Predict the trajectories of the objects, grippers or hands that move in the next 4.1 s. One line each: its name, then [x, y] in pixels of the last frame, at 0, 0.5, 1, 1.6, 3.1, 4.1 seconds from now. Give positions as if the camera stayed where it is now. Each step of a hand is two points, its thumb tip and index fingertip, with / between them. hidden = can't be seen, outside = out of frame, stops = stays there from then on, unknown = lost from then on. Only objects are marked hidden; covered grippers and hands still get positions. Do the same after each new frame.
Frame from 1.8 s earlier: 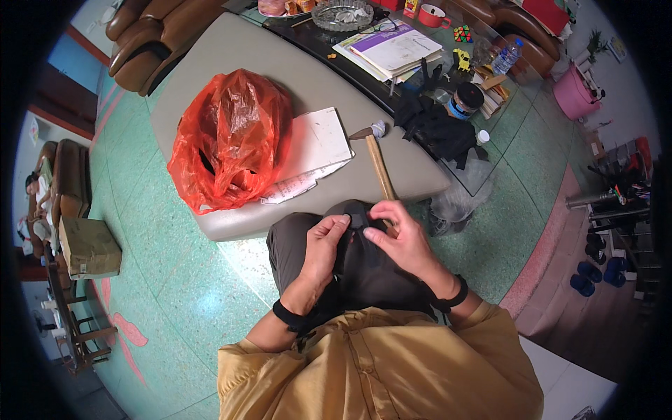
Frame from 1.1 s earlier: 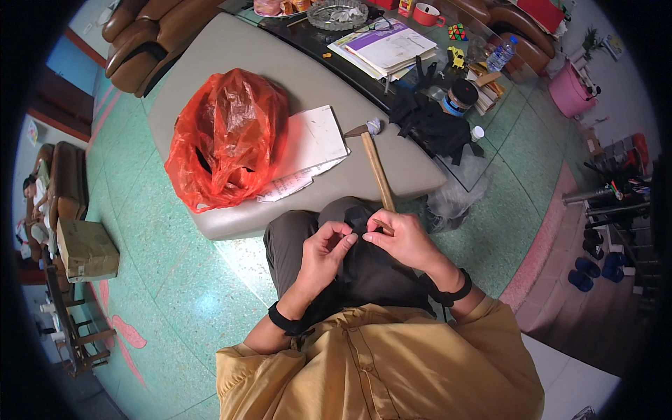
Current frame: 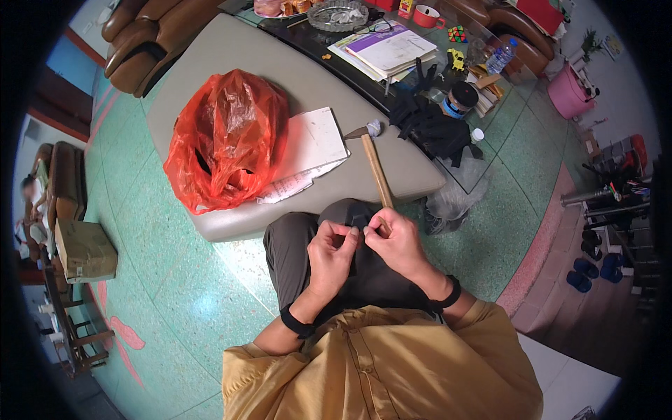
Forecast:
wooden-handled hammer: [376, 168] [376, 168] [376, 168] [376, 168] [373, 159] [344, 162]
black V-shaped fabric piece: [359, 226] [354, 227] [354, 235] [355, 242] [324, 152] [326, 152]
thin wooden stick: hidden hidden [390, 245] [380, 223] hidden hidden
left hand: [355, 229]/[350, 234] [357, 232]/[355, 234] [348, 220]/[350, 235] [359, 242]/[361, 248] [316, 174]/[304, 156] [318, 171]/[298, 143]
right hand: [367, 229]/[374, 225] [363, 237]/[365, 230] [362, 243]/[372, 253] [359, 231]/[362, 232] [380, 194]/[389, 201] [363, 193]/[376, 197]

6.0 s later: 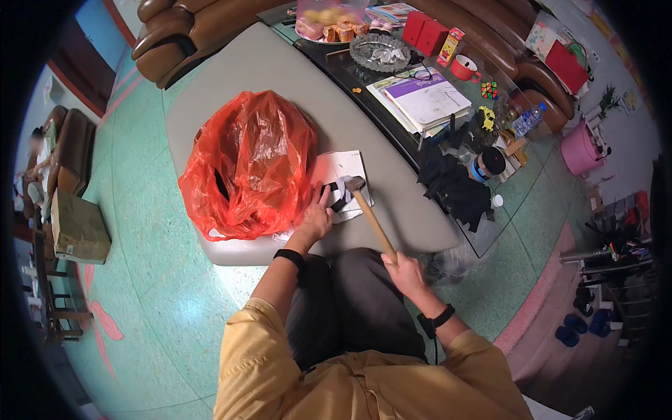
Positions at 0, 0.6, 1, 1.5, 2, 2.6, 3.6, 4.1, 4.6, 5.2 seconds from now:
wooden-handled hammer: [373, 222] [381, 209] [371, 211] [370, 213] [355, 210] [381, 210] [382, 212] [379, 211] [372, 212] [404, 217]
black V-shaped fabric piece: [340, 199] [348, 189] [345, 195] [347, 195] [351, 187] [349, 190] [349, 192] [351, 191] [347, 192] [360, 190]
left hand: [327, 211]/[327, 186] [335, 208]/[325, 185] [335, 209]/[324, 185] [336, 211]/[318, 183] [335, 212]/[310, 183] [334, 213]/[326, 189] [339, 205]/[327, 185] [340, 206]/[328, 185] [337, 205]/[327, 185] [342, 215]/[337, 215]
right hand: [383, 257]/[395, 261] [387, 245]/[397, 249] [382, 242]/[393, 249] [379, 241]/[390, 245] [366, 245]/[377, 249] [390, 239]/[400, 244] [389, 249]/[399, 254] [383, 244]/[394, 249] [381, 254]/[393, 259] [406, 254]/[414, 254]

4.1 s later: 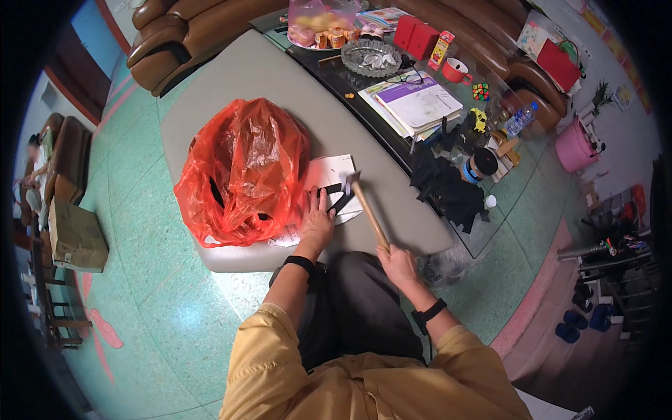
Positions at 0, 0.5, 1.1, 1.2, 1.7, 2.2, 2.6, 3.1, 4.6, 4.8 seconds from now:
wooden-handled hammer: [371, 214] [364, 215] [396, 220] [392, 221] [388, 227] stops
black V-shaped fabric piece: [343, 195] [339, 197] [351, 194] [359, 201] [368, 251] [454, 196] hidden hidden hidden hidden
thin wooden stick: hidden hidden hidden hidden hidden [467, 226] [447, 236] hidden [380, 319] [378, 308]
left hand: [332, 210]/[320, 190] [330, 210]/[319, 190] [334, 220]/[330, 220] [340, 230]/[335, 230] [362, 257]/[356, 263] [310, 238]/[314, 238] [272, 235]/[271, 217] [263, 208]/[256, 203] [350, 297]/[351, 291] [348, 296]/[348, 289]
right hand: [376, 247]/[388, 252] [375, 257]/[386, 262] [400, 256]/[408, 256] [397, 255]/[406, 256] [384, 271]/[385, 275] [451, 223]/[447, 226] [437, 235]/[435, 238] [402, 261]/[407, 263] [369, 310]/[378, 303] [375, 300]/[384, 299]

